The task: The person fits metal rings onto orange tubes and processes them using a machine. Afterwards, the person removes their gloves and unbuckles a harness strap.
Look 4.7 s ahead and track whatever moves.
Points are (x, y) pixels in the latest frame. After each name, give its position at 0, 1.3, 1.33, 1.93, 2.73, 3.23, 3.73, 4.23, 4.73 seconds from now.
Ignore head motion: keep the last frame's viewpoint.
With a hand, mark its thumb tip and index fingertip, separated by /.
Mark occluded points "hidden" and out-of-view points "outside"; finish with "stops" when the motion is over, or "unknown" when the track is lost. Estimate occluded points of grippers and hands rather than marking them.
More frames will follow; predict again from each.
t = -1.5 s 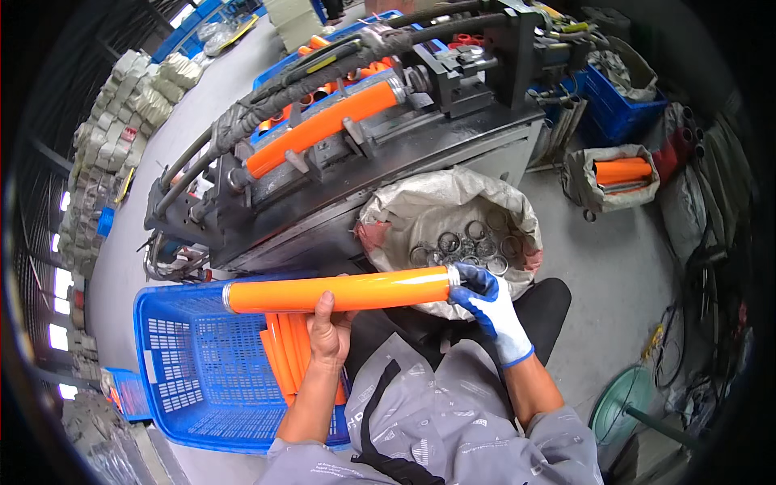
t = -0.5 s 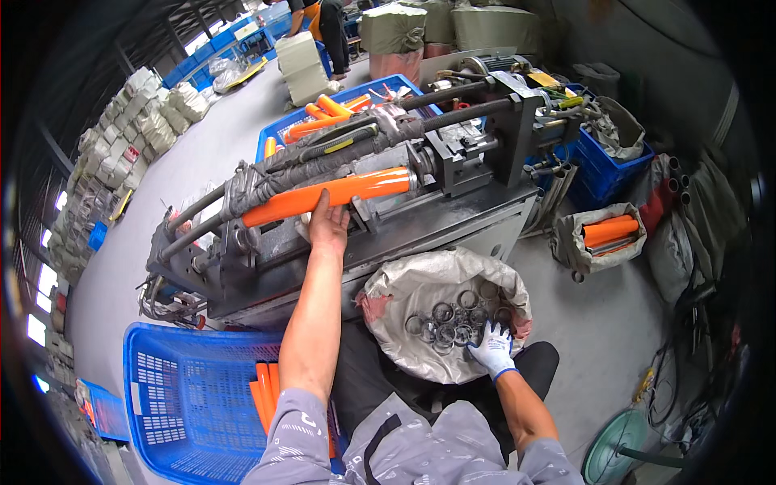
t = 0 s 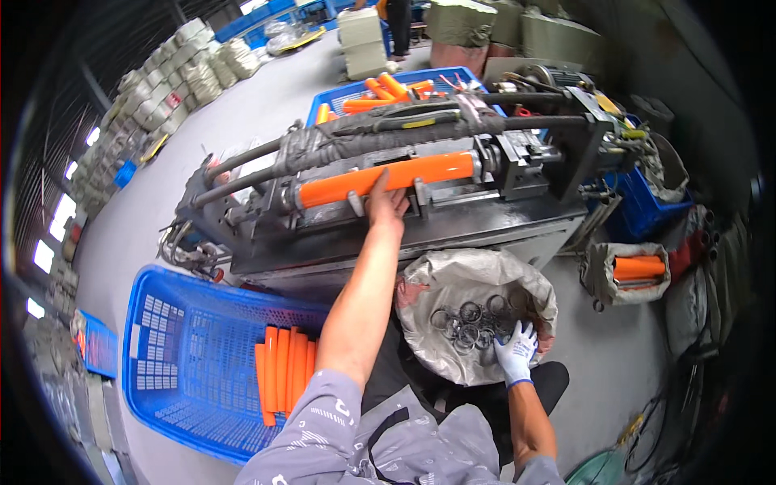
orange tube: hidden (329, 386) (331, 385) (316, 360) (397, 338) (397, 365) (398, 360) (370, 331) (385, 344)
metal ring: hidden hidden hidden hidden (495, 341) (495, 355) (496, 354) (250, 293) (255, 318)
metal ring: hidden hidden hidden hidden (528, 344) (510, 382) (513, 380) (504, 349) (496, 356)
left hand: (385, 170)/(389, 174) (340, 403)/(328, 401) (341, 401)/(330, 401) (331, 377)/(317, 362) (375, 362)/(376, 328) (368, 380)/(384, 348) (374, 369)/(389, 338) (353, 328)/(366, 315) (374, 344)/(378, 327)
right hand: (494, 341)/(519, 322) (520, 356)/(529, 335) (520, 356)/(529, 335) (507, 355)/(517, 345) (516, 340)/(499, 328) (502, 359)/(490, 328) (503, 354)/(497, 327) (515, 352)/(498, 338) (484, 366)/(490, 338)

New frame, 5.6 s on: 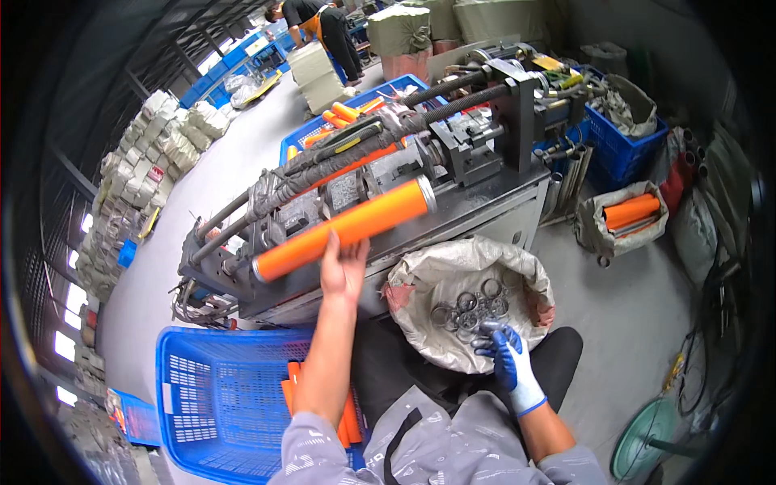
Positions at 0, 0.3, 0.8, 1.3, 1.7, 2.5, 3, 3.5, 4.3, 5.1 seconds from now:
orange tube: (344, 229) (342, 191) (350, 196) (351, 195) (347, 198) stops
orange tube: hidden hidden hidden hidden hidden hidden (340, 401) (362, 405) (357, 353) (374, 368)
metal ring: (257, 269) (263, 227) (274, 233) stops
metal ring: (428, 194) (417, 158) (421, 162) (425, 159) (417, 163) (410, 165) stops
metal ring: hidden hidden hidden hidden hidden hidden hidden hidden (452, 322) (464, 332)
left hand: (326, 234)/(341, 223) (337, 184)/(343, 185) (348, 190)/(354, 191) (355, 189)/(359, 190) (348, 191)/(359, 198) (351, 436)/(349, 437) (353, 417)/(340, 416) (370, 410)/(357, 411) (348, 377)/(343, 347) (369, 385)/(374, 351)
right hand: (496, 331)/(485, 326) (506, 339)/(496, 333) (489, 332)/(479, 329) (503, 328)/(490, 327) (510, 326)/(503, 320) (461, 323)/(452, 305) (470, 322)/(465, 304) (473, 326)/(474, 315) (472, 322)/(456, 310) (467, 342)/(465, 319)

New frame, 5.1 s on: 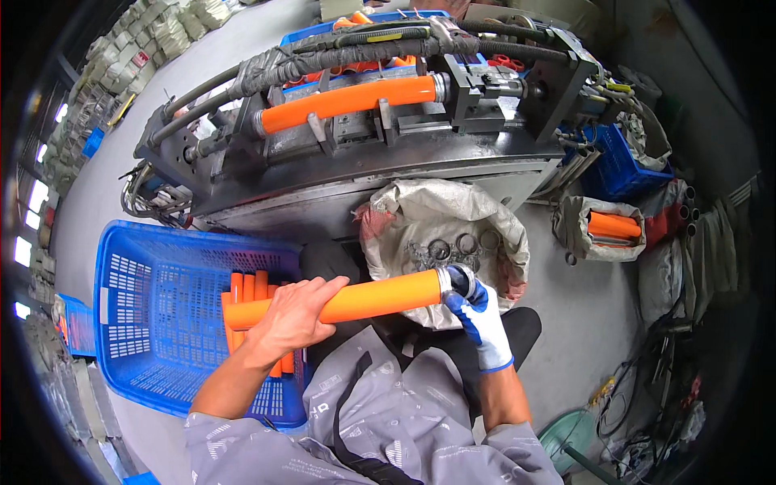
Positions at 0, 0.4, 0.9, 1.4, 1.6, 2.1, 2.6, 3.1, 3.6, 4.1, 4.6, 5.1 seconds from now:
orange tube: (337, 303) (291, 261) (332, 275) (335, 280) (342, 277) (350, 195) (382, 129) (426, 281) (381, 249) (353, 90) (356, 100) (350, 104)
metal ring: (444, 285) (201, 174) (210, 266) (201, 259) (213, 255) (234, 205) (271, 137) (292, 276) (264, 249) (249, 117) (260, 123) (257, 127)
metal ring: (461, 281) (459, 282) (448, 297) (445, 295) (447, 292) (456, 195) (481, 133) (500, 279) (478, 247) (456, 77) (451, 91) (449, 92)
left hand: (327, 321)/(341, 283) (304, 286)/(305, 250) (290, 273)/(309, 262) (304, 281)/(310, 265) (304, 274)/(315, 262) (310, 204)/(320, 195) (321, 138)/(334, 134) (338, 273)/(358, 272) (331, 247)/(346, 243) (337, 83)/(346, 88) (345, 97)/(352, 103) (356, 91)/(355, 102)
right hand: (446, 297)/(447, 270) (486, 287)/(460, 269) (430, 319)/(441, 282) (448, 308)/(443, 275) (450, 304)/(445, 269) (458, 303)/(455, 282) (470, 310)/(465, 295) (481, 314)/(486, 249) (479, 284)/(485, 246) (502, 304)/(487, 290) (497, 307)/(483, 293) (498, 310)/(484, 300)

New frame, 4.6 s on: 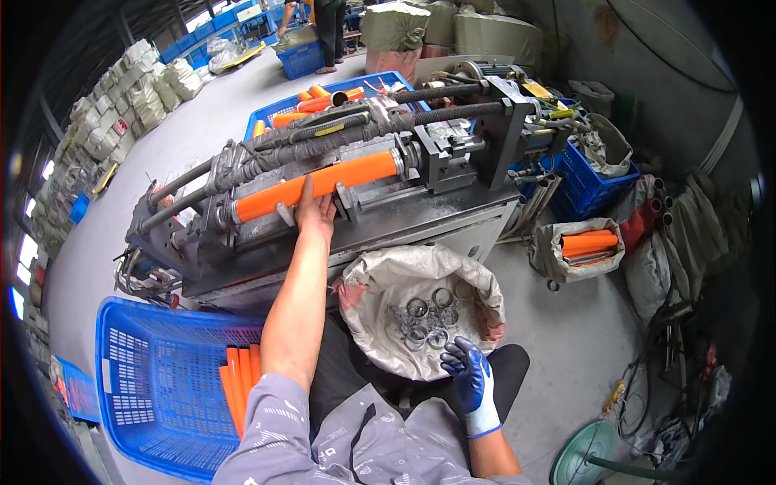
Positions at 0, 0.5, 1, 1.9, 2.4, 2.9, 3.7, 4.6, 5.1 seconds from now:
orange tube: hidden hidden hidden (271, 394) (266, 393) (260, 378) (330, 377) (268, 343) (322, 361)
metal ring: hidden hidden hidden hidden (456, 330) (411, 333) (423, 360) (186, 255) (218, 341)
metal ring: hidden hidden hidden hidden (475, 340) (440, 341) (444, 378) (432, 357) (420, 368)
left hand: (306, 179)/(314, 182) (315, 173)/(317, 182) (298, 278)/(289, 272) (292, 417)/(277, 413) (273, 412)/(255, 405) (274, 397)/(265, 388) (303, 395)/(316, 360) (301, 373)/(293, 342) (304, 362)/(311, 350)
right hand: (473, 351)/(460, 341) (476, 353)/(462, 346) (474, 337)/(464, 332) (480, 292)/(487, 289) (475, 326)/(457, 325) (434, 331)/(415, 331) (423, 376)/(423, 345) (444, 351)/(432, 351) (421, 383)/(423, 352)

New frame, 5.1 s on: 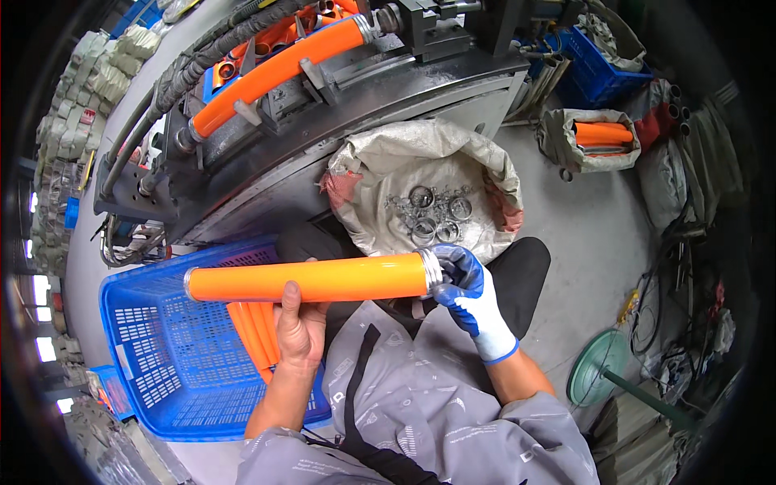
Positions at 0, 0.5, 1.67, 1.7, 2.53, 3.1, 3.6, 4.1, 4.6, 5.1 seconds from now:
orange tube: (312, 279) (313, 280) (322, 265) (321, 265) (283, 151) (278, 71) (277, 75) (277, 75) (278, 74) (266, 78)
metal ring: (190, 284) (195, 289) (204, 288) (203, 289) (178, 212) (180, 121) (187, 135) stops
metal ring: (432, 272) (430, 267) (433, 240) (433, 240) (396, 94) (378, 31) (371, 26) (369, 28) (373, 26) (355, 28)
left hand: (291, 283)/(300, 266) (290, 281)/(303, 267) (304, 267)/(310, 260) (304, 267)/(310, 260) (257, 169)/(272, 154) (275, 64)/(280, 70) (272, 64)/(283, 75) (274, 66)/(281, 74) (276, 75)/(286, 71) (302, 82)/(305, 82)
right hand: (435, 292)/(433, 251) (420, 297)/(437, 227) (416, 260)/(433, 206) (416, 259)/(434, 205) (445, 258)/(446, 231) (440, 272)/(439, 252) (428, 270)/(425, 253) (425, 262)/(422, 243) (420, 259)/(416, 244) (460, 240)/(473, 215)

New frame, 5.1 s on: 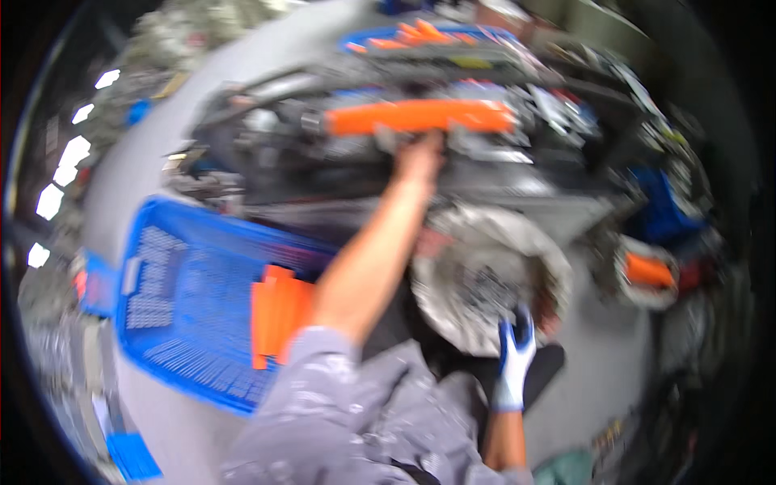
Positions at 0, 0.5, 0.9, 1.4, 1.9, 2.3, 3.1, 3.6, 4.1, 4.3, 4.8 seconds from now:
orange tube: hidden hidden hidden hidden hidden hidden (306, 322) (324, 330) (351, 311) (371, 332) (380, 338)
metal ring: hidden hidden hidden hidden hidden hidden hidden hidden (461, 313) (470, 332) (476, 339)
left hand: (437, 134)/(434, 133) (425, 260)/(414, 240) (428, 261)/(416, 243) (433, 260)/(420, 240) (439, 264)/(426, 245) (441, 258)/(429, 241) (313, 334)/(299, 327) (332, 351)/(317, 338) (337, 327)/(343, 295) (357, 346)/(373, 314) (369, 349)/(387, 318)
right hand: (503, 324)/(520, 307) (569, 290)/(577, 282) (557, 295)/(571, 276) (512, 287)/(533, 279) (517, 286)/(537, 280) (490, 313)/(498, 296) (533, 307)/(530, 313) (524, 327)/(517, 320) (486, 308)/(461, 289) (486, 329)/(476, 302) (458, 345)/(482, 305)

